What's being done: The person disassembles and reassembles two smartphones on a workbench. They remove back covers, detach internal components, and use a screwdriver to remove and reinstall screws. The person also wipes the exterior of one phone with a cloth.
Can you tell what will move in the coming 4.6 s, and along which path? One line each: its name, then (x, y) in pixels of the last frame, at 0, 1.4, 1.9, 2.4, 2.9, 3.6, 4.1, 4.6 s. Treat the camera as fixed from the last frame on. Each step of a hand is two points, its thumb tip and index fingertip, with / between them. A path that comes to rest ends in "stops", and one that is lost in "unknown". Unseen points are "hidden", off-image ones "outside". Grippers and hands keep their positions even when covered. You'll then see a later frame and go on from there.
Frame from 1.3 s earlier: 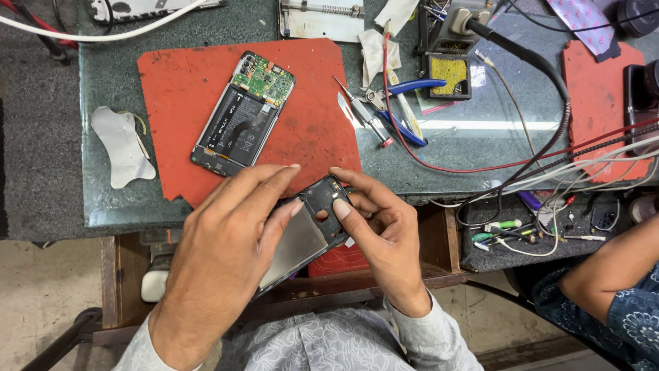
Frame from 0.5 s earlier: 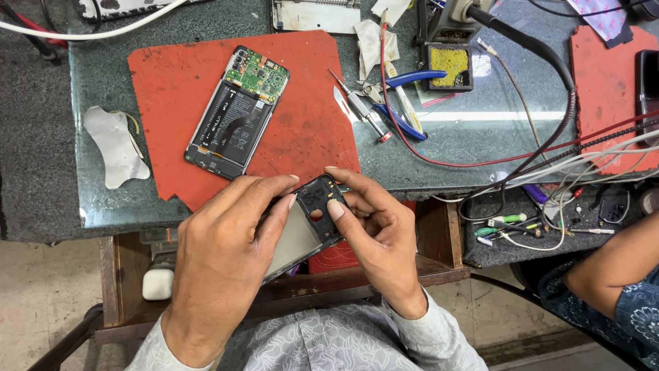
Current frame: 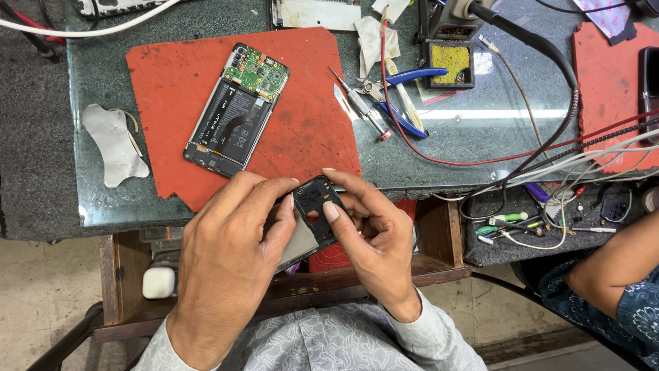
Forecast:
black phone back housing: (297, 227) (291, 229) (244, 216) (131, 215) (153, 204) (139, 206) (152, 179) (202, 188)
smartphone body with screen, battery and circuit board: (237, 110) (237, 110) (237, 110) (237, 110) (233, 104) (274, 114) (327, 162) (305, 170)
left hand: (291, 204)/(291, 183) (275, 213)/(272, 167) (240, 220)/(240, 178) (139, 223)/(109, 173) (157, 215)/(140, 166) (138, 214)/(124, 162) (59, 185)/(166, 138) (133, 179)/(227, 147)
right hand: (330, 209)/(328, 172) (335, 187)/(328, 153) (316, 154)/(301, 127) (213, 126)/(248, 29) (222, 129)/(242, 30) (264, 116)/(273, 89) (356, 136)/(301, 114) (302, 183)/(273, 127)

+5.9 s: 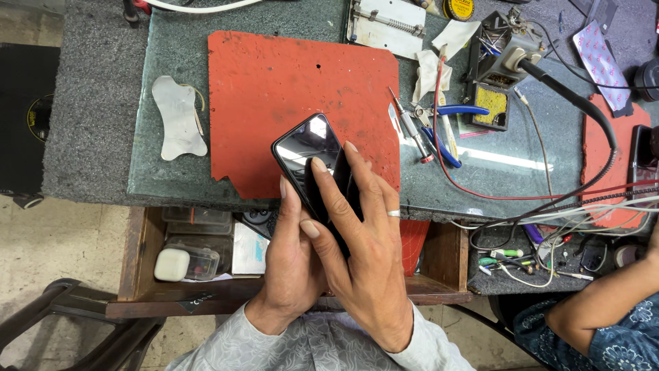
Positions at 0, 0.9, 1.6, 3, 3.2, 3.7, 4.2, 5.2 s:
black phone back housing: (312, 188) (310, 197) (307, 207) (326, 233) (329, 233) (337, 236) (339, 220) (339, 218)
smartphone body with screen, battery and circuit board: (317, 180) (318, 189) (306, 208) (325, 233) (328, 233) (336, 237) (338, 221) (338, 219)
left hand: (279, 186)/(336, 163) (292, 191)/(328, 155) (256, 181)/(316, 161) (350, 241)/(357, 221) (354, 238)/(355, 218) (329, 242)/(342, 205) (337, 234)/(338, 208) (320, 229)/(338, 205)
right hand: (310, 220)/(318, 165) (333, 239)/(322, 165) (327, 238)/(346, 191) (356, 238)/(344, 212) (359, 234)/(346, 211) (357, 239)/(355, 223) (380, 224)/(383, 207) (358, 226)/(358, 214)

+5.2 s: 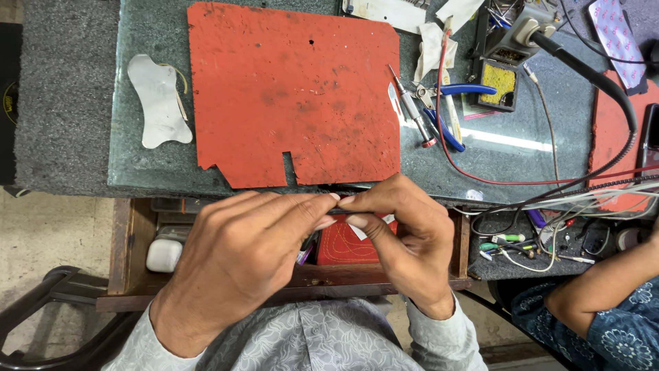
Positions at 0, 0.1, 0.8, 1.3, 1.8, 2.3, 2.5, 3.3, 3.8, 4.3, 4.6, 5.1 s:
black phone back housing: (329, 210) (328, 209) (321, 137) (327, 133) (332, 129) (325, 126) (338, 130) (315, 125) (295, 116) (291, 114) (326, 133) (369, 168)
smartphone body with screen, battery and circuit board: (329, 210) (328, 209) (321, 137) (327, 133) (332, 129) (325, 126) (338, 130) (315, 125) (295, 116) (291, 114) (326, 133) (369, 168)
left hand: (309, 222)/(327, 196) (317, 223)/(315, 199) (314, 143)/(324, 129) (337, 131)/(335, 130) (333, 140)/(349, 119) (347, 127)/(365, 121) (339, 136)/(338, 118) (294, 120)/(306, 119) (274, 112)/(274, 97) (258, 118)/(265, 99) (270, 128)/(288, 109) (357, 171)/(386, 146)
right hand: (351, 217)/(350, 205) (357, 215)/(360, 200) (359, 145)/(358, 131) (360, 133)/(357, 122) (377, 139)/(384, 124) (383, 140)/(388, 132) (381, 144)/(389, 129) (344, 140)/(334, 118) (333, 126)/(327, 109) (332, 123)/(329, 110) (367, 147)/(371, 132) (398, 181)/(423, 151)

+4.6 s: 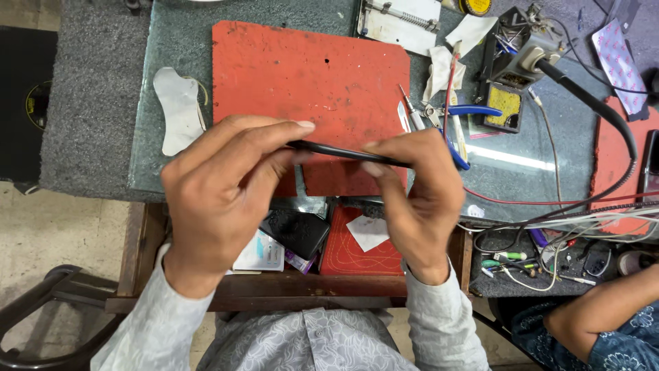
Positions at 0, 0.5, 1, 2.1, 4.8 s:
black phone back housing: (335, 151) (373, 186) (376, 177) (376, 160) (425, 192)
smartphone body with screen, battery and circuit board: (335, 151) (373, 186) (376, 177) (376, 160) (425, 192)
left hand: (282, 146)/(300, 129) (364, 190)/(393, 169) (393, 194)/(419, 168) (323, 147)/(354, 133) outside
right hand: (373, 165)/(378, 151) (402, 200)/(428, 173) (440, 197)/(441, 179) (431, 179)/(434, 162) (421, 214)/(438, 197)

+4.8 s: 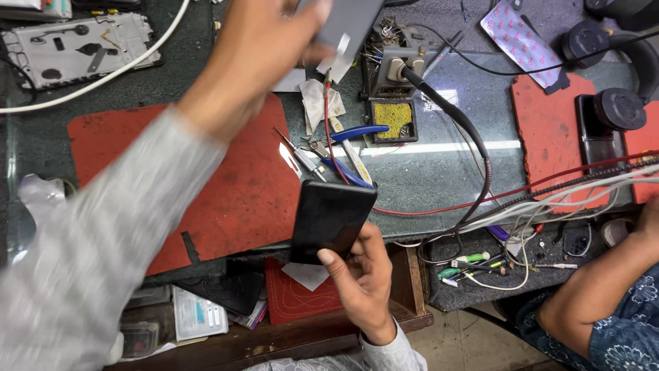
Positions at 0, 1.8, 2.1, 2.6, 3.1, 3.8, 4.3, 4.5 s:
black phone back housing: (331, 224) (184, 201) (188, 201) (186, 200) (169, 207) (161, 208) stops
smartphone body with screen, battery and circuit board: (331, 224) (182, 201) (185, 201) (184, 200) (167, 207) (160, 209) stops
left hand: (321, 7)/outside (122, 203)/(128, 169) (138, 199)/(130, 169) (137, 200)/(127, 171) (120, 220)/(100, 194) (204, 260)/(207, 241) (196, 259)/(210, 243) (203, 262)/(215, 236)
right hand: (323, 250)/(338, 228) outside (352, 2)/outside (340, 4)/outside unknown

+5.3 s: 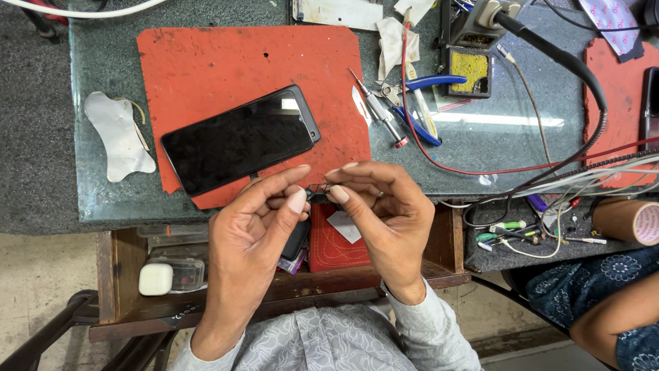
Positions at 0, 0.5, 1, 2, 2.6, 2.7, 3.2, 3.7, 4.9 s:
tiny black phone component: (317, 194) (316, 197) (320, 203) (316, 205) (318, 205) (318, 205) (316, 205) (318, 201) (314, 207)
left hand: (299, 201)/(301, 169) (302, 207)/(304, 185) (307, 213)/(308, 200) (303, 210)/(307, 197) (306, 213)/(303, 200) (306, 213)/(304, 200) (306, 214)/(304, 201) stops
right hand: (341, 192)/(353, 166) (338, 195)/(338, 174) (337, 198)/(330, 177) (328, 209)/(324, 192) (326, 212)/(322, 192) (327, 211)/(322, 192) (327, 210)/(322, 190) (330, 207)/(327, 185) (324, 210)/(316, 200)

